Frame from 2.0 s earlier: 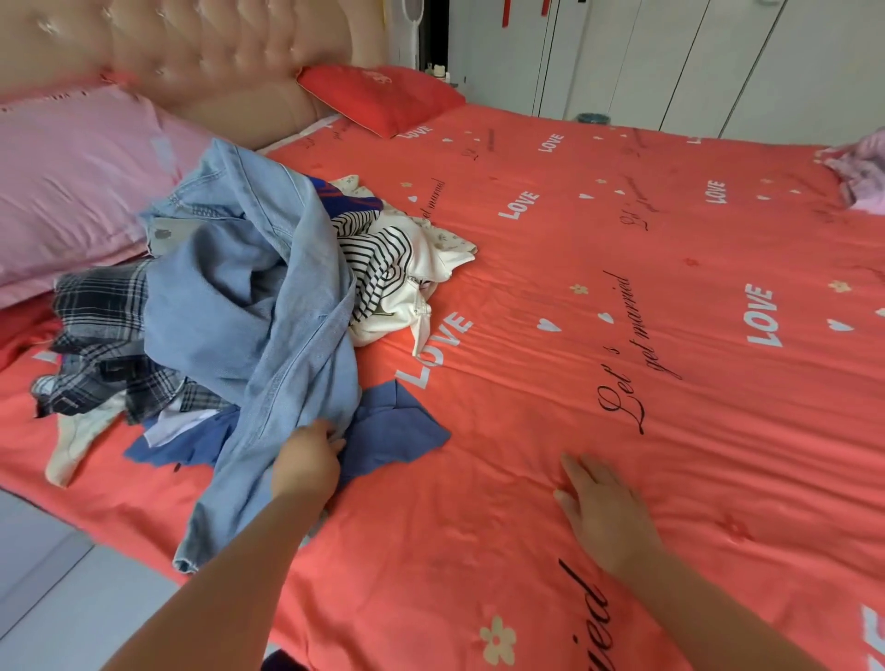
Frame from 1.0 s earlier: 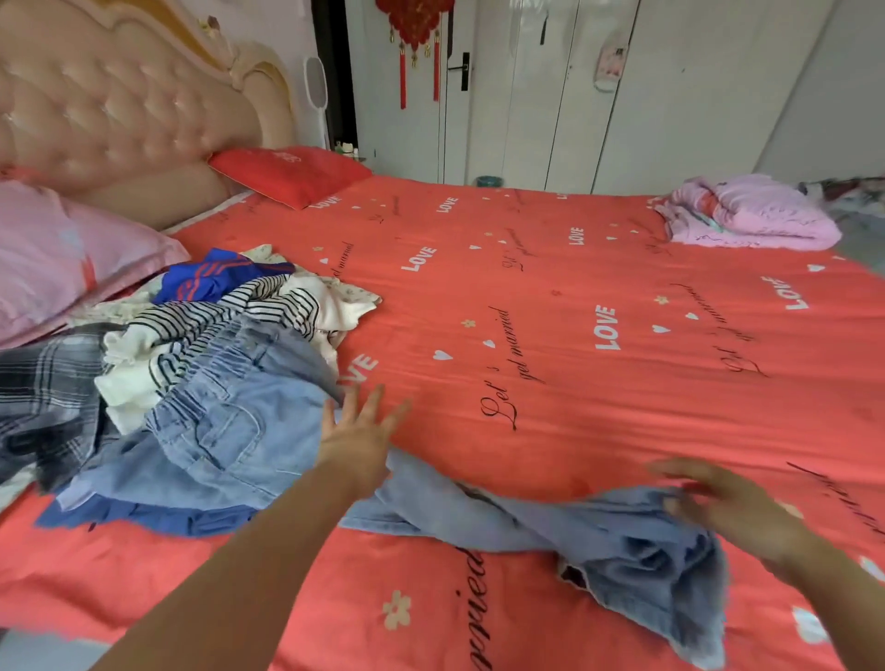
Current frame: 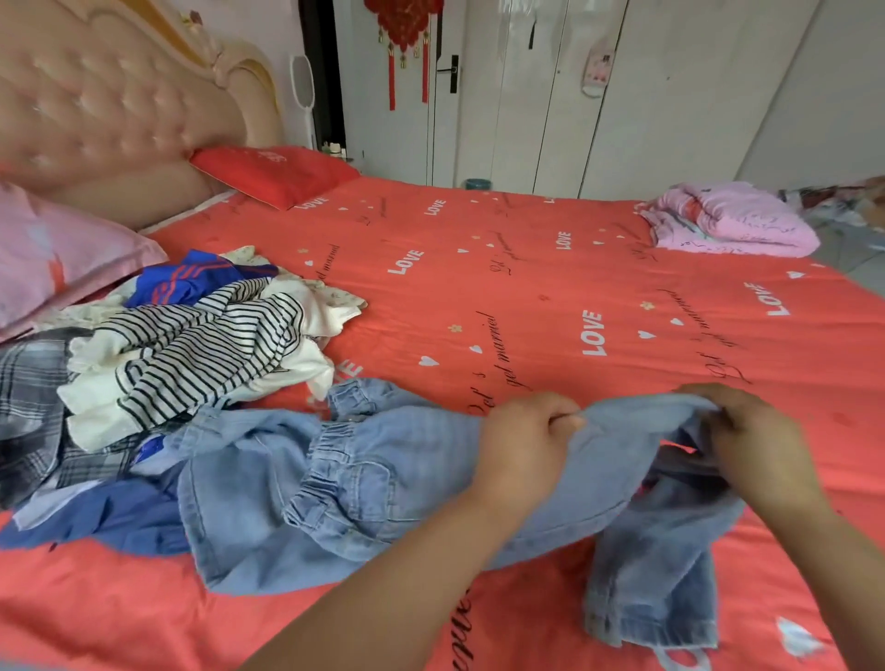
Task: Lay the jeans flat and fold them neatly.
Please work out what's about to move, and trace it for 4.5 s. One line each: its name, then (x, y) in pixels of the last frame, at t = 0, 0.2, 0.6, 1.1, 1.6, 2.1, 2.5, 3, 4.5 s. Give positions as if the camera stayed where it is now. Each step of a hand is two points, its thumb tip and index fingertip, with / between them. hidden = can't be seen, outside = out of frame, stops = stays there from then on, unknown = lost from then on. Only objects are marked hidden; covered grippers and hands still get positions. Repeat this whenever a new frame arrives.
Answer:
light blue jeans: (436, 477) (495, 545) (495, 523) (555, 505) (518, 592) (446, 542) (492, 499) (745, 285) (485, 456)
left hand: (570, 410)/(578, 414) (566, 462)/(550, 412) (401, 515)/(361, 442) (533, 475)/(499, 424) (421, 596)/(370, 561) (409, 546)/(391, 520) (394, 389)/(385, 382) outside (347, 507)/(304, 484)
right hand: (707, 422)/(673, 400) (751, 487)/(705, 430) (494, 638)/(496, 578) (717, 485)/(666, 459) (501, 504)/(483, 477) (402, 460)/(377, 443) (542, 336)/(552, 319) outside (495, 493)/(480, 469)

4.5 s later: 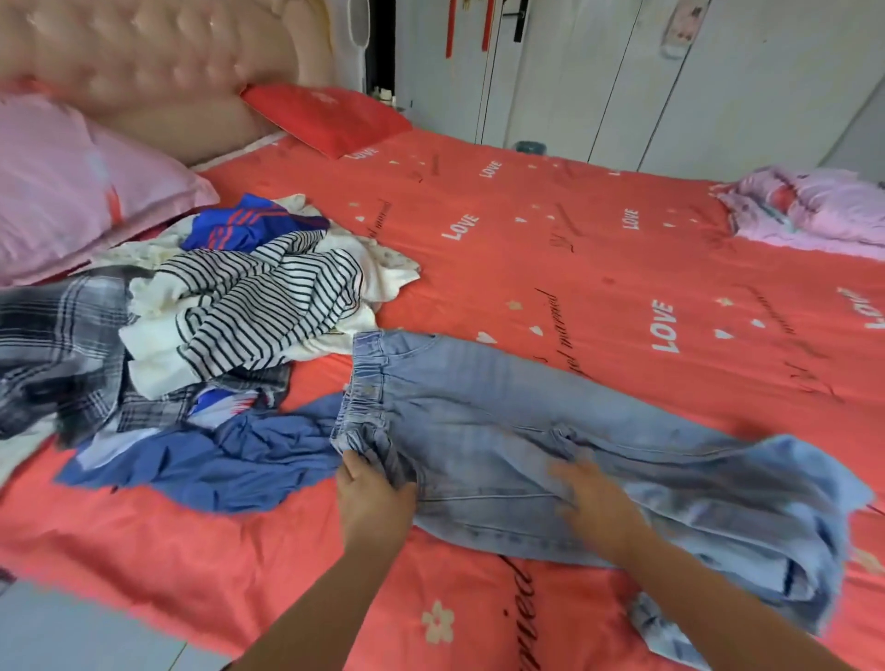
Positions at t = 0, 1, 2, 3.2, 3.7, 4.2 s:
light blue jeans: (567, 463) (572, 473) (598, 483) (726, 524) (612, 493) (655, 528)
left hand: (406, 494)/(360, 463) (608, 539)/(619, 522) (700, 575)/(712, 530) (764, 415)/(754, 402) (666, 663)/(676, 614) (680, 646)/(695, 648)
right hand: (563, 499)/(545, 469) (775, 668)/(799, 578) outside outside outside outside

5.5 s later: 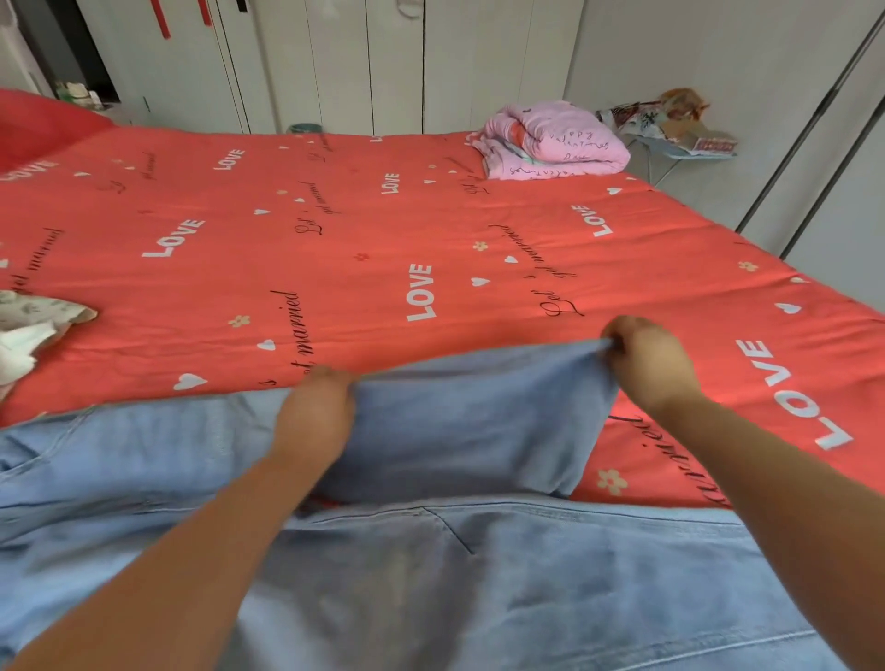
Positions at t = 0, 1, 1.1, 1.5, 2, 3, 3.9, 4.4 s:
light blue jeans: (359, 512) (364, 590) (377, 576) (400, 550) (347, 507) outside (476, 642) (436, 660)
left hand: (339, 379)/(348, 383) (391, 456)/(398, 431) (389, 436)/(394, 413) (393, 441)/(407, 408) (352, 318)/(373, 294) outside (506, 510)/(501, 503) (568, 585)/(529, 527)
right hand: (620, 346)/(608, 338) (646, 475)/(610, 447) (642, 456)/(603, 417) (650, 437)/(648, 427) (809, 353)/(810, 345) outside/(732, 642) (797, 517)/(795, 493) (808, 530)/(836, 525)

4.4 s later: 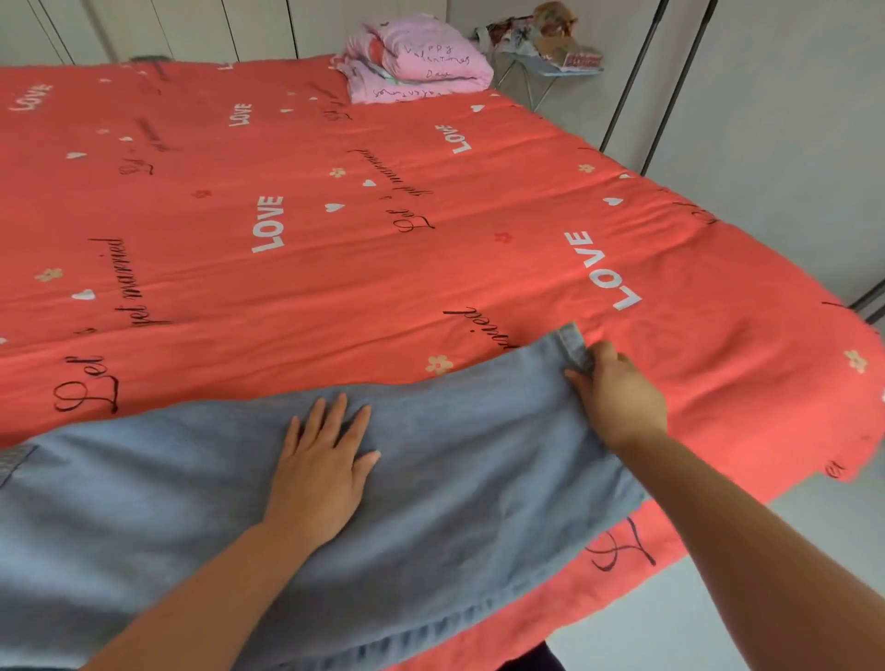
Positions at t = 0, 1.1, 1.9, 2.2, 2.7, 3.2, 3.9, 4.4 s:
light blue jeans: (263, 533) (317, 476) (149, 526) (153, 558) (197, 533) (50, 580) (130, 596) (169, 558)
left hand: (378, 446)/(362, 415) (282, 542)/(268, 532) outside outside outside outside outside outside
right hand: (571, 366)/(595, 358) (366, 502)/(387, 483) (118, 611)/(92, 631) (42, 648)/(48, 607) (24, 603)/(108, 571) outside (108, 512)/(137, 476) (171, 398)/(194, 370)

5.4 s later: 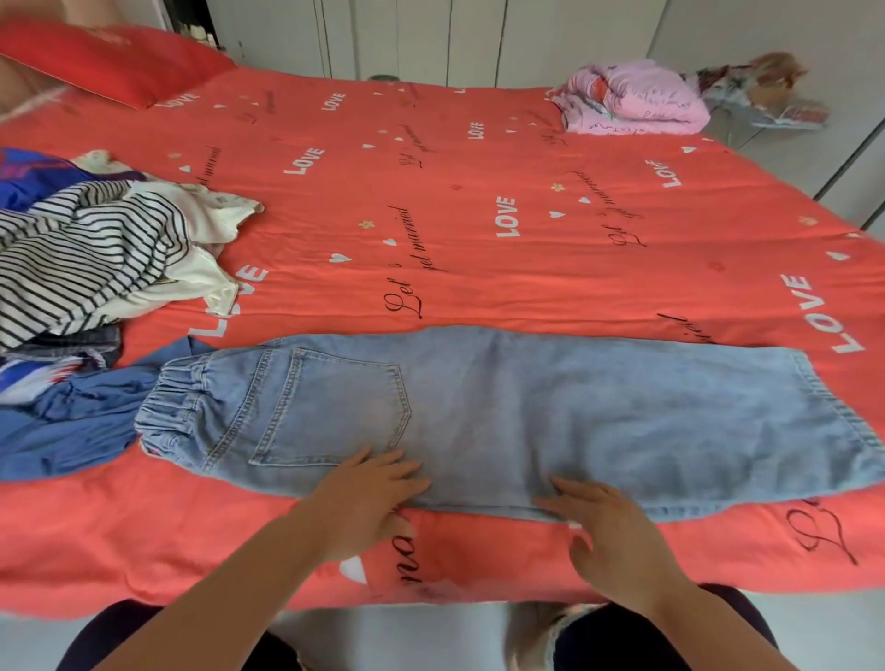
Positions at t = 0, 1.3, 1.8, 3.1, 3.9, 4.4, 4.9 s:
light blue jeans: (505, 422) (464, 410) (603, 420) (458, 397) (555, 423) (552, 421) (565, 382)
left hand: (423, 510)/(435, 478) (197, 357)/(187, 363) (622, 430)/(586, 376) (430, 216)/(412, 233) (515, 399)/(470, 369) (486, 400)/(456, 390) (469, 327)/(453, 292)
right hand: (586, 545)/(534, 503) (352, 409)/(359, 388) (694, 393)/(670, 388) (526, 394)/(521, 387) (660, 428)/(676, 406) (648, 432)/(645, 432) (648, 412)/(655, 406)

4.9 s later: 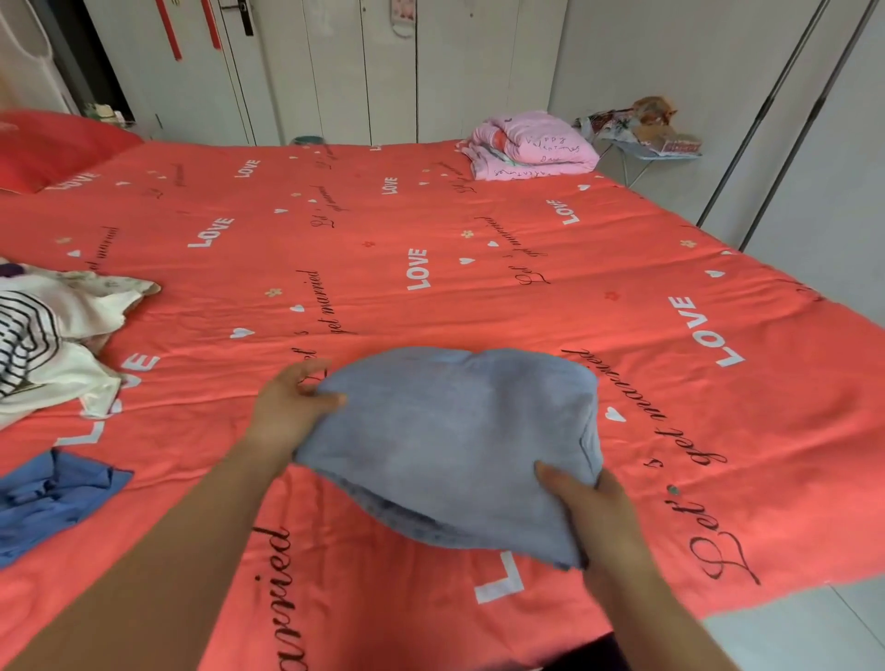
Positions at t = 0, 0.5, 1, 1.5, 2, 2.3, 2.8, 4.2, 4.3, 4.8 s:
light blue jeans: (456, 445) (420, 511) (429, 512) (601, 449) (760, 361) (751, 335) (684, 371) (712, 388) stops
left hand: (352, 403)/(335, 367) (383, 515)/(334, 491) (394, 521)/(330, 462) (538, 425)/(502, 358) (680, 345)/(637, 286) (687, 328)/(634, 283) (640, 401)/(601, 369) (510, 468)/(515, 451) (493, 469)/(489, 451) (390, 502)/(388, 471)
right hand: (525, 473)/(538, 462) (520, 493)/(526, 464) (482, 485)/(490, 426) (649, 437)/(639, 390) (811, 359)/(810, 324) (800, 327)/(802, 289) (733, 393)/(752, 366) outside outside (688, 463)/(693, 452)

